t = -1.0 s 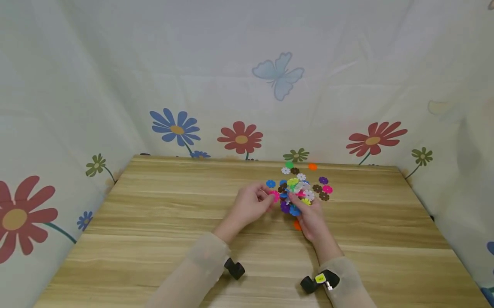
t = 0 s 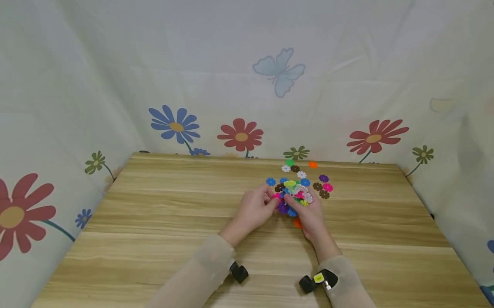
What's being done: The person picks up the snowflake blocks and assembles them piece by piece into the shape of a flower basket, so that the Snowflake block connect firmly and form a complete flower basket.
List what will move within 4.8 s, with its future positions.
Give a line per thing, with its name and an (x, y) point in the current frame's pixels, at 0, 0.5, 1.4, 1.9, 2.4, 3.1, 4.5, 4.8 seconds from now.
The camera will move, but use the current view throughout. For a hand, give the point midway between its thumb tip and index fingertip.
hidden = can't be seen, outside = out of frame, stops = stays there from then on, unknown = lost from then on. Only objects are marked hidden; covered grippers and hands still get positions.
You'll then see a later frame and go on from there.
multicolored snowflake block assembly: (294, 198) (293, 201) (310, 190) (307, 193) (295, 196) (295, 190) (299, 193) (299, 194)
pink snowflake block: (277, 198) (276, 200) (295, 191) (292, 193) hidden hidden hidden hidden
left hand: (271, 199) (269, 201) (271, 197) (275, 197) (274, 188) (271, 183) (266, 183) (265, 183)
right hand: (283, 189) (282, 191) (300, 183) (298, 186) (288, 193) (285, 195) (295, 190) (294, 190)

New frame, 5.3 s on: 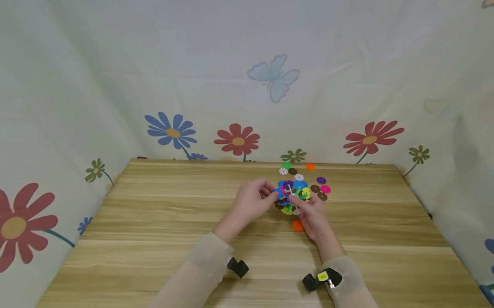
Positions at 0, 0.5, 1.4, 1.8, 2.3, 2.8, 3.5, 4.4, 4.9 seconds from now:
multicolored snowflake block assembly: (294, 197) (295, 196) (296, 197) (313, 192) (314, 191) (308, 192) (298, 193) stops
orange snowflake block: (297, 225) (297, 225) (297, 225) (297, 225) (297, 227) (291, 226) (277, 191) stops
left hand: (271, 193) (273, 195) (277, 197) (282, 206) (292, 225) (285, 224) (270, 189) (272, 192) (273, 193)
right hand: (286, 193) (286, 193) (285, 195) (304, 185) (308, 182) (300, 185) (289, 188) stops

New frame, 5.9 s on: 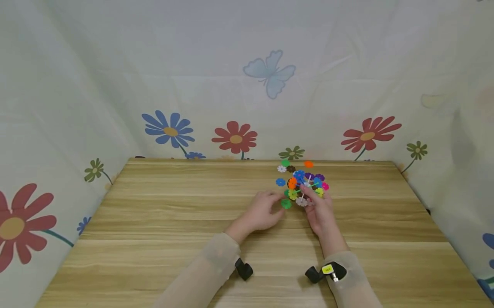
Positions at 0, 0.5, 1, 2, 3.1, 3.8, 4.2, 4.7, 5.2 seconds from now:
multicolored snowflake block assembly: (306, 187) (303, 189) (300, 188) (298, 187) (298, 187) (294, 191) (293, 194) (317, 189) (320, 188)
orange snowflake block: (292, 183) (291, 185) (291, 181) (285, 182) (285, 184) (282, 181) (289, 182) (318, 174) (322, 172)
light green snowflake block: (286, 204) (278, 211) (272, 203) (282, 191) (284, 193) (281, 191) (284, 191) (310, 179) (313, 177)
left hand: (280, 202) (275, 211) (269, 201) (273, 189) (276, 191) (272, 186) (276, 185) (276, 179) (275, 186)
right hand: (297, 183) (296, 183) (296, 182) (290, 185) (288, 185) (292, 187) (293, 188) (315, 184) (317, 182)

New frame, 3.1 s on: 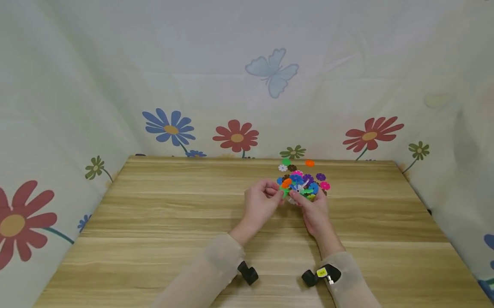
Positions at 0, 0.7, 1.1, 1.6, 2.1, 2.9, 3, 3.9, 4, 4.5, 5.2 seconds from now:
multicolored snowflake block assembly: (299, 187) (295, 190) (294, 194) (318, 188) (321, 187) (300, 189) (298, 190) (299, 189) (300, 188) (307, 190) (323, 188)
orange snowflake block: (286, 183) (283, 181) (290, 181) (320, 174) (324, 172) (300, 176) (298, 176) (298, 177) (299, 177) (312, 178) (331, 177)
light green snowflake block: (285, 192) (283, 191) (285, 190) (311, 179) (314, 177) (290, 180) (288, 180) (288, 181) (289, 180) (300, 177) (320, 175)
blue snowflake block: (280, 181) (280, 181) (280, 181) (280, 181) (280, 185) (281, 188) (281, 190) (285, 193) (286, 192) (293, 184) (311, 178)
left hand: (277, 190) (273, 185) (277, 185) (277, 178) (276, 185) (277, 184) (277, 185) (279, 190) (280, 189) (280, 182) (284, 193)
right hand: (289, 185) (293, 186) (294, 187) (316, 183) (318, 182) (295, 184) (293, 184) (292, 184) (293, 183) (301, 184) (316, 179)

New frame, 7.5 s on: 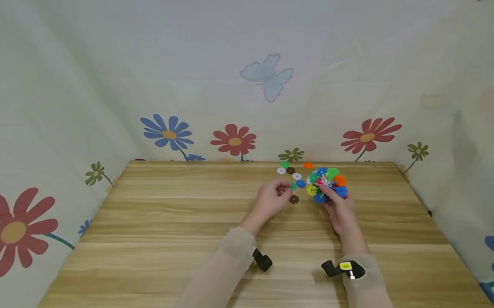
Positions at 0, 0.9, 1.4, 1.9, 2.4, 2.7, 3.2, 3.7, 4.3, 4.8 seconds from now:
multicolored snowflake block assembly: (326, 185) (317, 186) (315, 185) (314, 185) (311, 187) (313, 188) (313, 190) (329, 186) (326, 186) (308, 189)
orange snowflake block: (340, 181) (331, 183) (328, 184) (326, 185) (323, 189) (324, 188) (325, 194) (344, 193) (341, 193) (322, 196)
light green snowflake block: (333, 174) (326, 176) (323, 177) (321, 176) (319, 178) (320, 178) (322, 185) (343, 184) (341, 183) (322, 186)
blue snowflake block: (322, 172) (315, 173) (312, 172) (311, 172) (307, 175) (309, 175) (311, 179) (336, 176) (334, 175) (316, 178)
green snowflake block: (313, 177) (306, 176) (303, 177) (300, 176) (297, 181) (298, 180) (300, 184) (325, 175) (324, 173) hidden
brown snowflake block: (294, 199) (290, 193) (295, 188) (297, 186) (298, 191) (299, 191) (300, 194) (317, 183) (317, 181) (297, 181)
white snowflake block: (281, 170) (281, 170) (281, 170) (281, 170) (281, 170) (281, 170) (281, 170) (281, 170) (280, 178) (283, 189)
left hand: (286, 188) (284, 192) (289, 188) (290, 189) (292, 193) (292, 191) (292, 193) (276, 170) (273, 181) (277, 187)
right hand: (318, 182) (309, 182) (306, 182) (306, 181) (304, 183) (305, 183) (304, 189) (321, 187) (317, 184) (303, 183)

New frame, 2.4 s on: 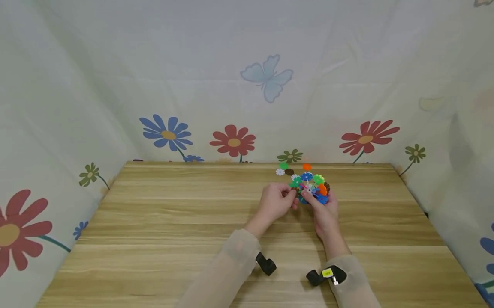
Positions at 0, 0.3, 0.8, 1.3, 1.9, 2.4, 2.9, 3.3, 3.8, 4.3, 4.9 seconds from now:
multicolored snowflake block assembly: (310, 188) (312, 189) (312, 191) (328, 188) (325, 187) (307, 190) (304, 193) (303, 193) (302, 193) (299, 193) (296, 195)
orange snowflake block: (323, 190) (323, 189) (324, 195) (343, 195) (340, 194) (321, 197) (318, 201) (316, 202) (314, 201) (310, 201) (306, 202)
light green snowflake block: (318, 180) (319, 179) (321, 186) (342, 185) (340, 184) (321, 187) (318, 192) (316, 192) (314, 192) (310, 190) (307, 194)
blue snowflake block: (306, 176) (308, 176) (310, 180) (335, 177) (333, 176) (316, 179) hidden hidden hidden hidden hidden
green snowflake block: (296, 182) (298, 181) (299, 185) (324, 176) (323, 174) hidden hidden hidden hidden hidden hidden
brown snowflake block: (297, 192) (298, 192) (300, 195) (316, 184) (316, 182) (296, 182) (293, 185) (291, 185) (288, 187) (284, 186) (283, 185)
white snowflake block: (279, 172) (279, 172) (279, 172) (279, 172) (280, 179) (282, 189) (286, 196) (286, 197) (287, 196) (285, 196) (283, 196)
left hand: (291, 194) (291, 192) (291, 194) (276, 171) (272, 182) (276, 188) (281, 193) (282, 195) (282, 195) (279, 194) (276, 192)
right hand: (303, 184) (305, 184) (303, 190) (320, 189) (316, 185) (302, 185) (297, 187) (297, 186) (295, 188) (293, 189) (291, 190)

